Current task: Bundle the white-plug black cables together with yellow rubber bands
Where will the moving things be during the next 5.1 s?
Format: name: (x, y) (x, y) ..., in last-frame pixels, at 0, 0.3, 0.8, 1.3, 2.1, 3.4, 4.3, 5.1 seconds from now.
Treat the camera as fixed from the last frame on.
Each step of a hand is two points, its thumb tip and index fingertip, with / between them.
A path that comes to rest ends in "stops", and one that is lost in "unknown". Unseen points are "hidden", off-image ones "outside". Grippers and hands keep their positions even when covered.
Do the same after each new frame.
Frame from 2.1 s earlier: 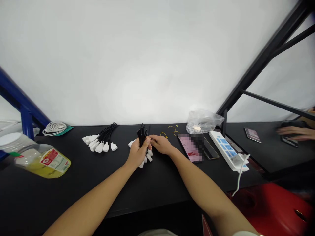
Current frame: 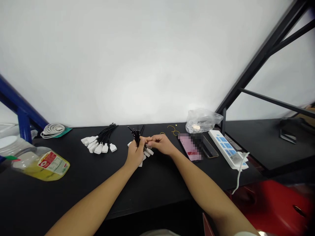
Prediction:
black cable with white plug: hidden hidden (149, 134) (157, 126) hidden hidden hidden hidden
black cable with white plug: hidden hidden hidden hidden (157, 132) (157, 132) (157, 132) (152, 125)
left hand: (145, 137)/(148, 140) (144, 135)/(143, 133) (143, 137)/(144, 142) (144, 136)/(147, 138) (148, 139)/(149, 143) (147, 137)/(146, 145) (148, 139)/(149, 134) (146, 137)/(145, 138)
right hand: (147, 145)/(149, 146) (148, 133)/(145, 134) (143, 139)/(143, 140) (157, 133)/(155, 130) (148, 161)/(153, 154) (155, 143)/(153, 138) (145, 145)/(144, 145) (158, 138)/(152, 135)

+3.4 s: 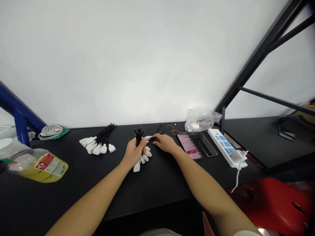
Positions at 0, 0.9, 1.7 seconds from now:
black cable with white plug: (156, 132) (156, 132) (150, 125)
left hand: (146, 137)/(145, 144) (147, 139)/(148, 134) (144, 137)/(143, 137)
right hand: (154, 143)/(152, 138) (144, 145)/(143, 145) (156, 138)/(150, 134)

